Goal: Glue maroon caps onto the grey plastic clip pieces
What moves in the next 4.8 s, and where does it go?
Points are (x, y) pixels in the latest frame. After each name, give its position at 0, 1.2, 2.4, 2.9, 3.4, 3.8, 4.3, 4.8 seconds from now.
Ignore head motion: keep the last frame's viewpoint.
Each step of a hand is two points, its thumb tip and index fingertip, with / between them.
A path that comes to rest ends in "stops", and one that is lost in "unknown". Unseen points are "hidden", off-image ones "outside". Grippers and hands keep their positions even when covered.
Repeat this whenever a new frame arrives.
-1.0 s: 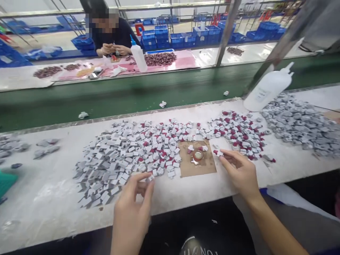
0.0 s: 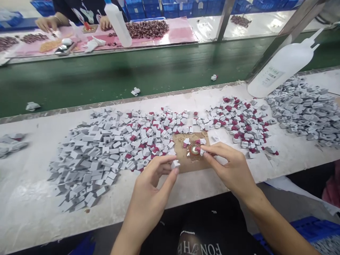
grey clip piece with maroon cap: (199, 150) (188, 115) (153, 73) stops
grey plastic clip piece: (175, 164) (181, 115) (150, 75) stops
grey clip piece with maroon cap: (214, 77) (214, 77) (222, 139) (217, 142) (211, 145) (201, 149) (199, 148) (204, 138)
grey plastic clip piece: hidden hidden hidden (95, 129) (130, 136) (169, 144) (176, 145) (190, 133)
left hand: (177, 166)/(176, 160) (190, 129)/(191, 130) (182, 92)/(182, 84) (100, 127)/(100, 127) unknown
right hand: (204, 153)/(196, 149) (191, 128)/(185, 127) (217, 138)/(218, 134) unknown

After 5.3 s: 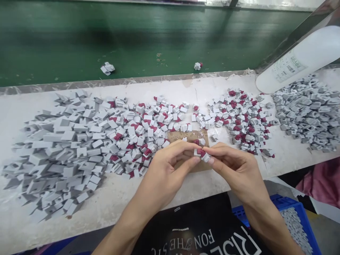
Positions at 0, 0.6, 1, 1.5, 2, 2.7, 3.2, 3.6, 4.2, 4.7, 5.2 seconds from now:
grey clip piece with maroon cap: (204, 155) (173, 98) (182, 66) (141, 55) hidden hidden hidden hidden hidden hidden hidden
grey plastic clip piece: (197, 152) (168, 99) (141, 90) (77, 68) hidden hidden hidden hidden hidden hidden hidden
grey clip piece with maroon cap: (198, 66) (185, 66) (204, 95) (221, 125) (215, 152) (211, 159) (196, 158) (198, 158) (212, 146) (206, 147) (188, 128)
grey plastic clip piece: hidden hidden hidden hidden hidden (62, 157) (137, 160) (150, 156) (187, 148) (194, 145) (179, 127)
left hand: (202, 156)/(205, 152) (172, 105)/(176, 100) (181, 68)/(179, 68) (185, 70)/(182, 58) (100, 165)/(98, 154) (79, 160)/(77, 153) (146, 157)/(143, 156) (161, 156)/(157, 149) (192, 150)/(193, 145) (200, 147)/(203, 143) (185, 137)/(188, 128)
right hand: (203, 157)/(200, 151) (184, 70)/(176, 60) (200, 93)/(197, 90) (220, 127)/(216, 123) (219, 156)/(217, 152) (215, 159)/(211, 156) (204, 160)/(197, 159) (204, 160)/(198, 159) (215, 146)/(212, 140) (209, 147)/(203, 142) (190, 136)/(181, 128)

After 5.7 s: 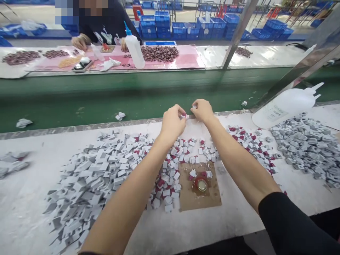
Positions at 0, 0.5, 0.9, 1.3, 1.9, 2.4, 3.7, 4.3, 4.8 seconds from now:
grey clip piece with maroon cap: (184, 116) (140, 121) (91, 126) stops
grey plastic clip piece: (181, 117) (136, 122) (87, 129) stops
grey clip piece with maroon cap: (193, 107) (212, 154) (227, 177) (220, 178) (223, 181) (214, 188) (218, 182) (212, 183) (168, 127)
grey plastic clip piece: hidden hidden hidden hidden (138, 147) (182, 178) (207, 181) (205, 180) (165, 127)
left hand: (184, 120)/(187, 116) (193, 112)/(190, 107) (136, 142)/(134, 139) (127, 149)/(132, 150) (141, 148)/(139, 146) (181, 176)/(179, 173) (210, 180)/(212, 178) (209, 182)/(213, 179) (167, 127)/(170, 123)
right hand: (192, 108)/(190, 105) (212, 156)/(212, 152) (230, 184)/(228, 176) (224, 183)/(222, 175) (226, 187)/(224, 179) (217, 192)/(212, 185) (220, 183)/(217, 174) (211, 186)/(207, 178) (180, 115)/(173, 106)

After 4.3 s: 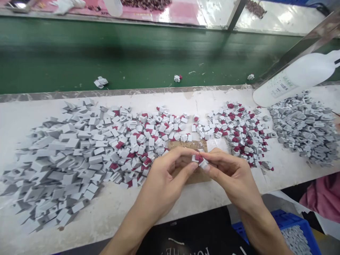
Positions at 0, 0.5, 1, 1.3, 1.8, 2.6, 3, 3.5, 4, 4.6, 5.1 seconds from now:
grey clip piece with maroon cap: (202, 161) (148, 86) (85, 79) (37, 73) stops
grey plastic clip piece: (195, 159) (141, 87) (73, 81) (22, 76) stops
grey clip piece with maroon cap: (178, 78) (178, 78) (191, 103) (208, 155) (213, 168) (198, 165) (198, 166) (214, 159) (214, 161) (157, 80) (173, 73)
grey plastic clip piece: hidden hidden hidden hidden hidden (161, 152) (175, 155) (197, 157) (207, 158) (153, 87) (150, 80)
grey clip piece with maroon cap: (251, 76) (251, 76) (251, 76) (251, 76) (251, 76) (251, 76) (251, 76) (251, 76) (251, 76) (251, 76) (194, 103)
left hand: (199, 160)/(204, 157) (150, 95)/(154, 90) unknown
right hand: (201, 165)/(197, 156) (169, 85)/(160, 72) (194, 106)/(191, 101) (213, 158)/(213, 152) (215, 170)/(213, 163) (204, 168)/(197, 162) (202, 168)/(193, 163) (214, 157)/(209, 150) (210, 159)/(206, 151) (178, 83)/(169, 73) (194, 102)/(194, 104)

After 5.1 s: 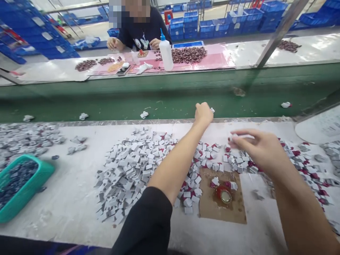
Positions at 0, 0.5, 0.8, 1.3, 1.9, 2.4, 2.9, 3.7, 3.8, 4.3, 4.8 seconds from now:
grey clip piece with maroon cap: (212, 110) (208, 122) stops
grey clip piece with maroon cap: (233, 138) (239, 172) (244, 204) (249, 203) (282, 205) (274, 207) (225, 141) (209, 132) (207, 131) (196, 125) (196, 125)
grey plastic clip piece: hidden hidden hidden (193, 158) (268, 200) (268, 203) (221, 142) (205, 133) (203, 132) (193, 126) (193, 126)
grey clip piece with maroon cap: (286, 105) (286, 105) (286, 105) (286, 105) (286, 105) (286, 105) (286, 105) (244, 124) (250, 130) (237, 197) (256, 203)
left hand: (214, 111)/(209, 108) (159, 138)/(156, 142) (170, 136)/(159, 145) (196, 158)/(186, 153) (249, 189)/(247, 187) (253, 196)/(252, 191) (217, 141)/(218, 137) (219, 109)/(221, 108) (230, 117)/(234, 119) (239, 198)/(237, 208) (154, 168)/(159, 161)

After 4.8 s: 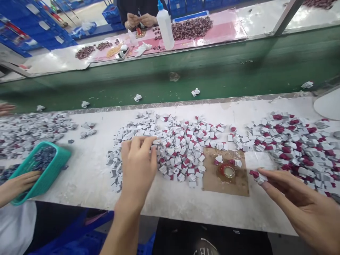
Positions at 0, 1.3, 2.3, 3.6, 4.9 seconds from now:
grey clip piece with maroon cap: (258, 176) (242, 174) (281, 173) (223, 98) (212, 91)
grey plastic clip piece: hidden (222, 172) (258, 180) (220, 98) (209, 94)
grey clip piece with maroon cap: (307, 85) (307, 85) (307, 85) (307, 85) (266, 183)
left hand: (157, 146)/(162, 140) (223, 175)/(212, 175) (259, 183)/(254, 177) (221, 103)/(222, 100) (165, 123)/(158, 125)
right hand: (262, 182)/(258, 174) (242, 176)/(233, 170) (277, 176)/(271, 167) (237, 93)/(230, 86) (263, 189)/(257, 181)

